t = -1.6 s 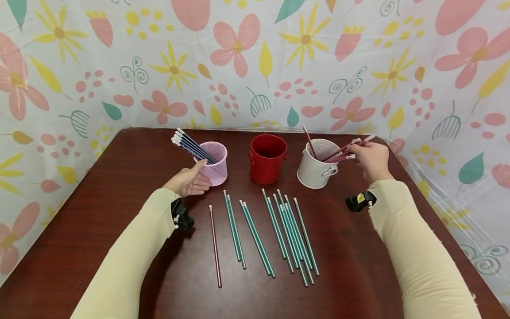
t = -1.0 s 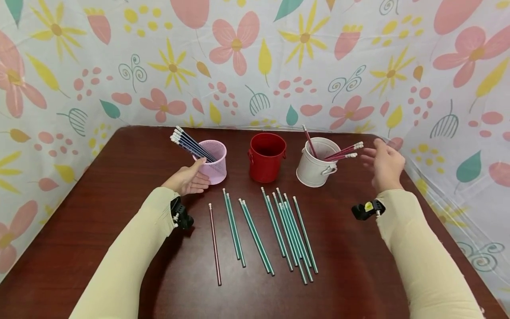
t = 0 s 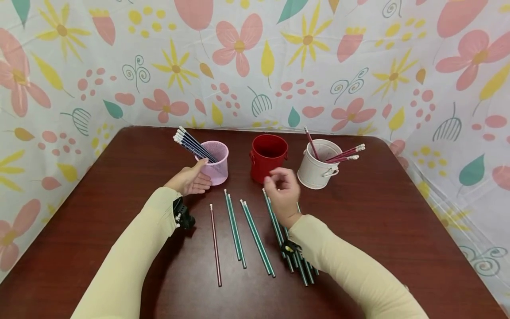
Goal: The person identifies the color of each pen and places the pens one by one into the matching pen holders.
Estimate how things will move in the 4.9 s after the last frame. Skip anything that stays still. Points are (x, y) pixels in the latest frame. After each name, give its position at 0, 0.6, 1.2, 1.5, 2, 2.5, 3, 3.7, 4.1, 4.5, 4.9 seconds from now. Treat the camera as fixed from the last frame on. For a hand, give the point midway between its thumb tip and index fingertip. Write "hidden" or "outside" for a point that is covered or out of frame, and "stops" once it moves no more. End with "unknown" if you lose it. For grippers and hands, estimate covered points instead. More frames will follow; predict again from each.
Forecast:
red pencil: (216, 245) (216, 245) (219, 245) (222, 241) (230, 213) (281, 164) (327, 135) (374, 114) (375, 126) (362, 140) (352, 149)
right hand: (277, 175) (224, 218) (228, 236) (229, 231) (239, 206) (287, 165) (331, 136) (381, 112) (384, 120) (372, 132) (365, 140)

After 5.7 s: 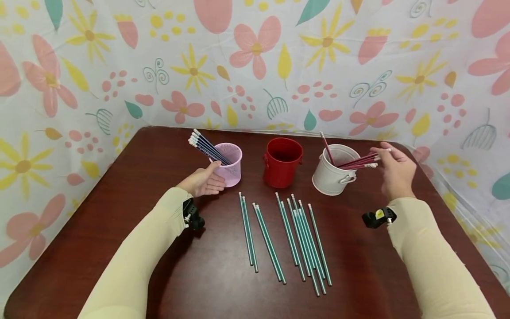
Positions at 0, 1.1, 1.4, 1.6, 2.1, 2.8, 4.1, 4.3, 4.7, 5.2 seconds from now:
teal striped pencil: (320, 245) (320, 245) (320, 245) (320, 245) (322, 214) (340, 154) (298, 144) (296, 149) (297, 156) (295, 158)
right hand: (388, 144) (328, 224) (327, 231) (326, 232) (324, 202) (338, 141) (307, 131) (303, 141) (306, 149) (309, 153)

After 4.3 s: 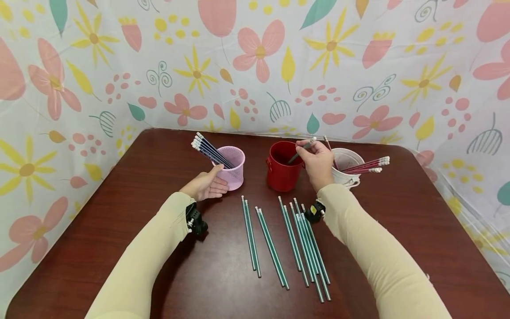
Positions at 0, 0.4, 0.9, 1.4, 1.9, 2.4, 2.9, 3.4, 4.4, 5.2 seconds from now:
teal striped pencil: (300, 152) (300, 159) (298, 162) stops
teal striped pencil: (316, 244) (316, 244) (316, 244) (316, 244) (320, 247) (318, 250) (318, 250) (330, 248) (355, 189) (346, 170)
right hand: (306, 144) (309, 152) (312, 156) (318, 216) (327, 234) (323, 240) (323, 240) (331, 236) (361, 185) (354, 159)

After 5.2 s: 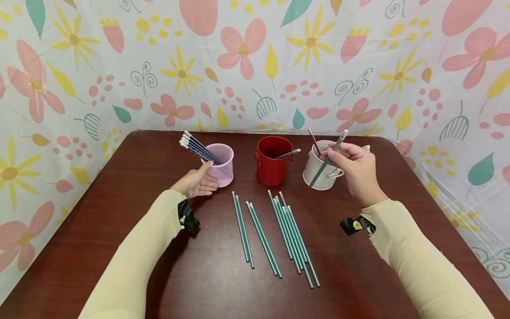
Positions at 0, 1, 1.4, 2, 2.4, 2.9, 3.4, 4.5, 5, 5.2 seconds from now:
teal striped pencil: (284, 155) (284, 155) (284, 155) (284, 155) (284, 155) (284, 155) (284, 155) (269, 154) (284, 155) (284, 155)
teal striped pencil: (328, 159) (318, 128) (309, 127) (294, 147) (291, 151) (291, 152) (289, 153) (269, 152) (285, 154) (285, 154)
right hand: (336, 149) (338, 109) (325, 116) (309, 138) (306, 145) (304, 143) (300, 146) (273, 163) (300, 209) (306, 216)

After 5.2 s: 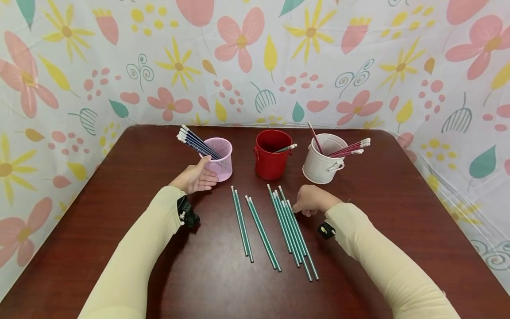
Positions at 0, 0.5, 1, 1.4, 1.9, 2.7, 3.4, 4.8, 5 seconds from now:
teal striped pencil: (303, 240) (303, 240) (311, 235) (311, 216) (308, 189) (316, 149) (303, 125) (289, 147) (290, 148)
right hand: (306, 211) (306, 214) (310, 212) (312, 198) (320, 171) (335, 137) (325, 116) (304, 141) (305, 142)

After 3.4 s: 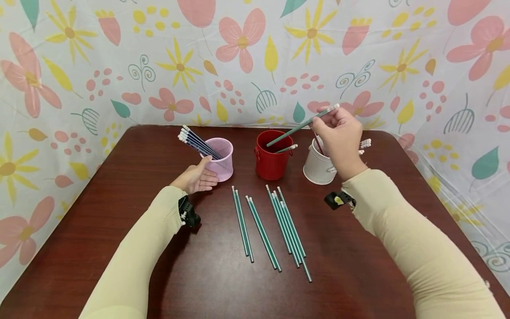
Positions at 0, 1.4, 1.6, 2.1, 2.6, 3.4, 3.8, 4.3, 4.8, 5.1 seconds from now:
teal striped pencil: (303, 125) (290, 147) (290, 148) (286, 149) (282, 150) stops
teal striped pencil: (292, 222) (292, 222) (292, 222) (292, 222) (292, 222) (292, 222) (292, 218) (291, 210) (291, 183) (295, 160)
right hand: (325, 116) (304, 141) (305, 142) (298, 147) (294, 152) (302, 211) (301, 210) (298, 207) (299, 180) (303, 156)

